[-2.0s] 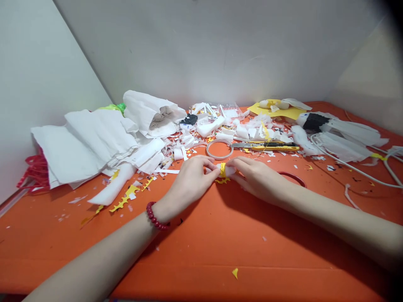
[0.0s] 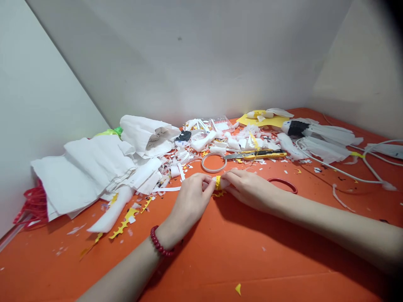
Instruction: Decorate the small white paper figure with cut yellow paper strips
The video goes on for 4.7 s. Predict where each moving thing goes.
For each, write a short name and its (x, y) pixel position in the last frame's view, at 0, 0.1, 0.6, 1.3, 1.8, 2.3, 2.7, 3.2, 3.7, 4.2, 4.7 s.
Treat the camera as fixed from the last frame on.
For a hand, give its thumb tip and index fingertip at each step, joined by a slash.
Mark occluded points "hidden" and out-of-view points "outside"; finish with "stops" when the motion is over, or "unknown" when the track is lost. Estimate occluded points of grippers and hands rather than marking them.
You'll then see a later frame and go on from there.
small white paper figure with yellow band: (218, 182) (219, 181) (218, 183) (218, 182) (218, 182) (220, 173) (221, 171) (221, 171) (220, 171) (220, 171) (218, 174)
left hand: (217, 181)/(218, 188) (217, 181)/(219, 187) (217, 181)/(217, 187) (215, 182)/(218, 187) (214, 187)/(217, 190) (219, 186)/(211, 173) (222, 188)/(216, 168) (224, 188)/(218, 172) (214, 181)/(215, 173) (214, 182)/(214, 173) (211, 179)/(213, 180)
right hand: (229, 184)/(229, 190) (229, 184)/(229, 190) (229, 184)/(229, 189) (229, 185)/(228, 189) (228, 186)/(228, 190) (231, 180)/(230, 180) (231, 181)/(233, 183) (231, 181)/(233, 185) (229, 181)/(230, 186) stops

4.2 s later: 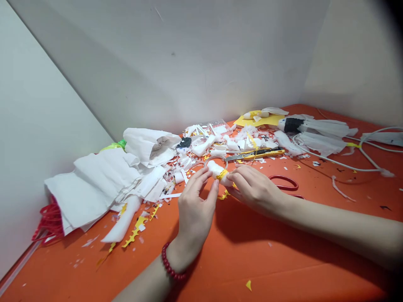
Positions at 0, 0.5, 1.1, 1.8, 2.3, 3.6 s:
left hand: (216, 184)/(216, 176) (213, 182)/(215, 182) stops

